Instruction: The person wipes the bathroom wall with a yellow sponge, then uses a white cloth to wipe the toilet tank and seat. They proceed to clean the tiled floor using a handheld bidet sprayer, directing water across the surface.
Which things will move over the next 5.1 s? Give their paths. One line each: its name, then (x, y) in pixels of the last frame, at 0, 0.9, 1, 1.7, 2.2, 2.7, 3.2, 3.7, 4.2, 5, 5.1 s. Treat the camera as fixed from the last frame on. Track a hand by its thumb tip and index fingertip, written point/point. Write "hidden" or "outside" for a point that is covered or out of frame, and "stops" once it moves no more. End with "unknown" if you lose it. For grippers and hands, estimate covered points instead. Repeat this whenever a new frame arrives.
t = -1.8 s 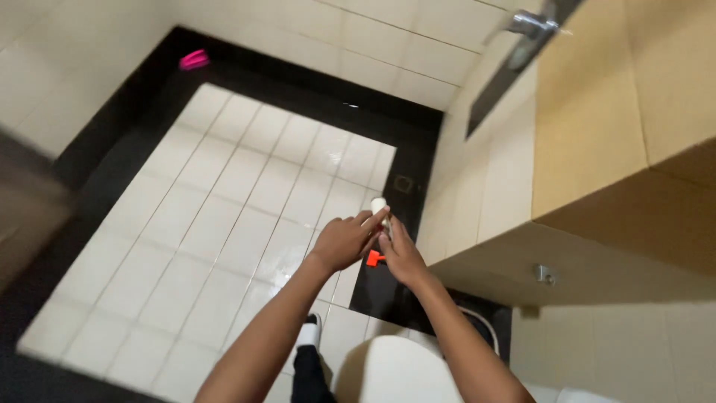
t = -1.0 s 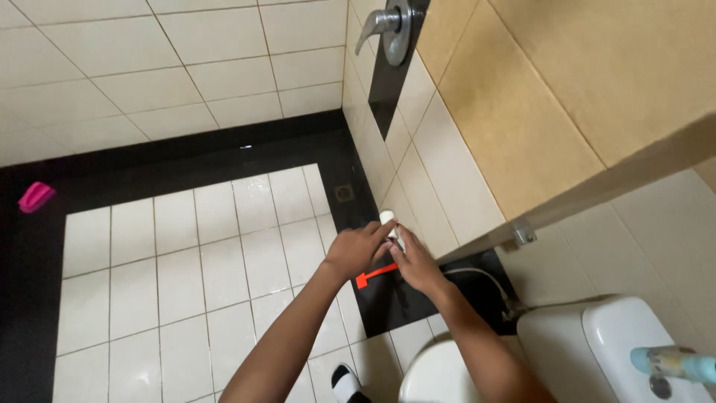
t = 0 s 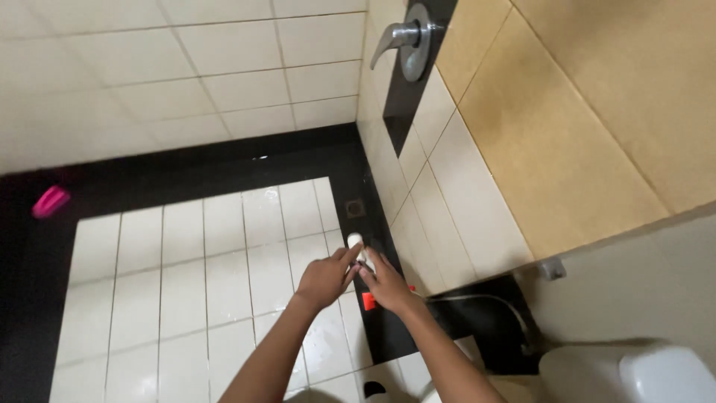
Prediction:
white handheld bidet sprayer with hose: (358, 247) (287, 316) (287, 329) (284, 350) (281, 368) (295, 384) (281, 365) (273, 353) (290, 359) (279, 358) (277, 357)
left hand: (358, 266)/(359, 242) (274, 335)/(287, 311) (276, 345)/(289, 322) (276, 363)/(284, 347) (274, 377)/(284, 362) (287, 389)/(299, 377) (277, 370)/(286, 356) (265, 365)/(274, 348) (282, 365)/(290, 350) (273, 364)/(280, 349) (271, 364)/(277, 348)
right hand: (362, 268)/(369, 245) (286, 336)/(297, 314) (287, 345)/(298, 325) (281, 362)/(292, 348) (280, 383)/(287, 370) (291, 396)/(301, 386) (279, 375)/(286, 362) (274, 364)/(278, 351) (289, 368)/(298, 357) (279, 367)/(287, 354) (277, 366)/(285, 353)

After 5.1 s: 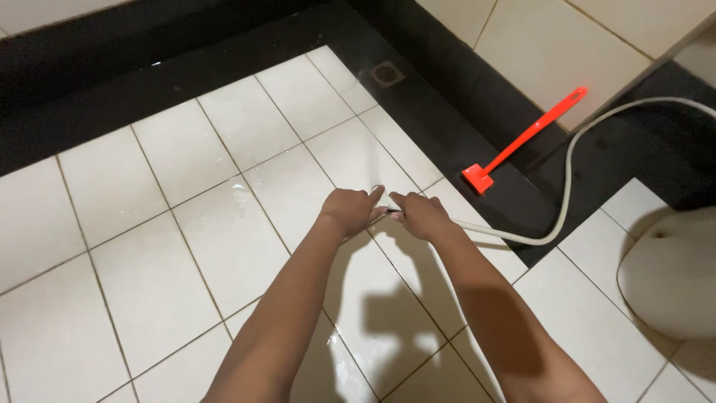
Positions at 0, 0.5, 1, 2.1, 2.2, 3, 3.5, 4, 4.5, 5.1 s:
white handheld bidet sprayer with hose: (386, 201) (369, 207) (350, 196) (367, 192) (379, 193) (643, 299) (643, 306) (502, 306) (494, 300) (483, 291)
left hand: (385, 210)/(378, 188) (368, 215)/(360, 190) (354, 205)/(342, 182) (366, 200)/(358, 176) (378, 201)/(372, 176) (642, 306)/(651, 270) (641, 322)/(647, 286) (505, 282)/(503, 249) (431, 326)/(420, 282) (448, 320)/(448, 290)
right hand: (393, 216)/(393, 195) (374, 220)/(373, 199) (360, 209)/(357, 189) (374, 207)/(375, 185) (384, 210)/(388, 186) (643, 314)/(658, 283) (638, 326)/(651, 292) (504, 305)/(507, 273) (432, 326)/(425, 303) (499, 318)/(494, 280)

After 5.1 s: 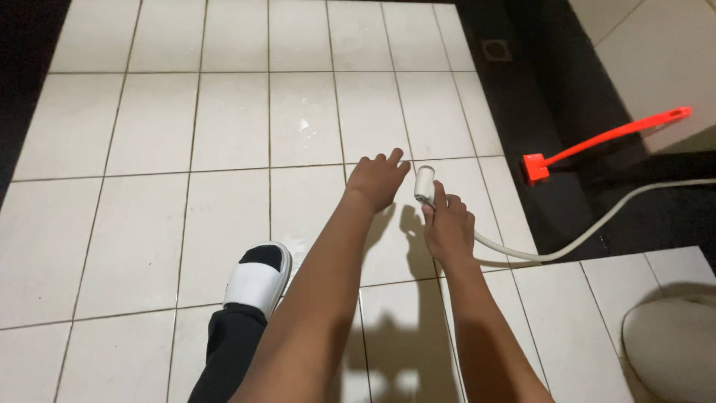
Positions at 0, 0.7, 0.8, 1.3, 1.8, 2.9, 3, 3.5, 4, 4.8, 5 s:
white handheld bidet sprayer with hose: (424, 186) (430, 197) (431, 198) (420, 207) (428, 213) (460, 231) (455, 232) (459, 227) (457, 206) (479, 199) (475, 200)
left hand: (388, 187)/(400, 170) (394, 199)/(410, 178) (393, 200)/(409, 179) (407, 191)/(421, 173) (412, 222)/(433, 191) (426, 245)/(446, 218) (425, 247)/(445, 220) (422, 243)/(441, 216) (450, 220)/(464, 185) (446, 221)/(465, 191) (442, 219)/(464, 191)
right hand: (425, 208)/(436, 183) (434, 222)/(445, 195) (433, 223)/(445, 197) (421, 228)/(432, 201) (428, 232)/(442, 209) (452, 251)/(473, 238) (450, 252)/(469, 239) (455, 245)/(476, 231) (447, 226)/(468, 202) (468, 223)/(495, 203) (466, 224)/(492, 203)

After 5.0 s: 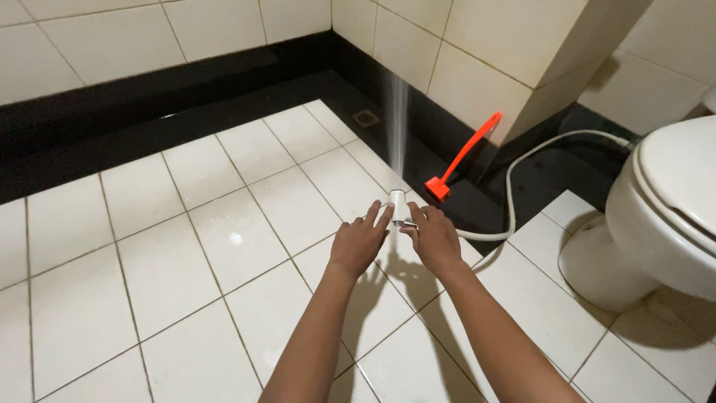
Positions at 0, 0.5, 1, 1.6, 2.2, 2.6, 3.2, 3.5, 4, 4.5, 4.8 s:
white handheld bidet sprayer with hose: (399, 208) (390, 218) (387, 221) (387, 228) (386, 235) (384, 239) (384, 238) (384, 239) (385, 240) (385, 236) (385, 231)
left hand: (385, 233)/(388, 205) (375, 235)/(382, 209) (381, 241)/(381, 212) (382, 244)/(379, 220) (384, 248)/(375, 230) (383, 252)/(370, 237) (382, 251)/(370, 238) (383, 252)/(369, 237) (384, 251)/(369, 236) (382, 250)/(370, 234) (382, 248)/(371, 227)
right hand: (404, 228)/(411, 204) (397, 236)/(400, 212) (397, 239)/(397, 214) (393, 242)/(395, 221) (392, 247)/(393, 227) (392, 252)/(393, 234) (390, 251)/(392, 233) (390, 252)/(391, 233) (391, 250)/(392, 232) (392, 250)/(393, 231) (393, 245)/(394, 225)

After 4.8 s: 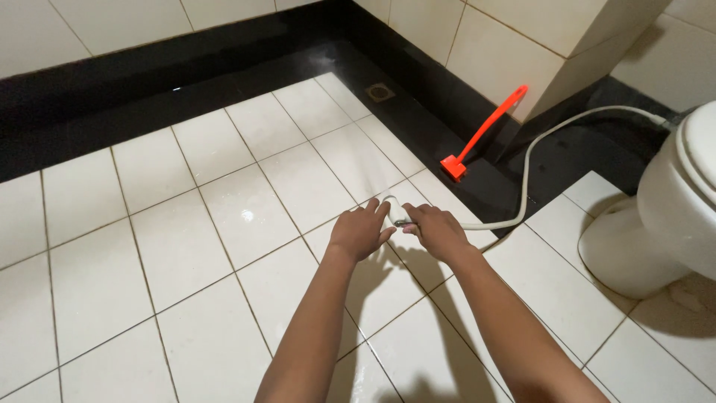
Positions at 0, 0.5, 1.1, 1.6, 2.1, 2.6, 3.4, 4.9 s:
white handheld bidet sprayer with hose: (396, 213) (395, 210) (389, 221) (369, 227) (355, 226) (352, 234) (365, 247) (361, 256)
left hand: (392, 231)/(382, 209) (391, 229)/(380, 205) (388, 236)/(384, 208) (368, 231)/(356, 219) (341, 236)/(334, 229) (346, 247)/(337, 241) (362, 251)/(350, 230) (355, 271)/(346, 253)
right hand: (404, 228)/(405, 207) (402, 226)/(404, 203) (392, 235)/(394, 213) (376, 236)/(374, 217) (365, 238)/(360, 220) (363, 243)/(356, 226) (378, 257)/(369, 239) (375, 261)/(365, 246)

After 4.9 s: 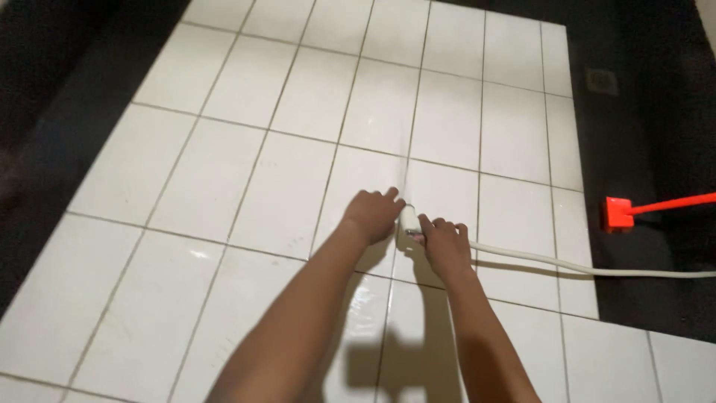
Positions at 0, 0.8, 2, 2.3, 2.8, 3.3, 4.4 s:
white handheld bidet sprayer with hose: (409, 222) (430, 237) (446, 235) (433, 234) (419, 235) (429, 224) (440, 220)
left hand: (390, 228)/(396, 207) (388, 232)/(396, 215) (385, 242)/(389, 224) (390, 246)/(397, 226) (391, 245)/(399, 226) (397, 244)/(405, 223) (400, 249)/(419, 220)
right hand: (417, 236)/(421, 217) (437, 249)/(443, 243) (439, 252)/(458, 256) (431, 252)/(447, 248) (428, 253)/(434, 234) (433, 245)/(443, 224) (439, 242)/(456, 223)

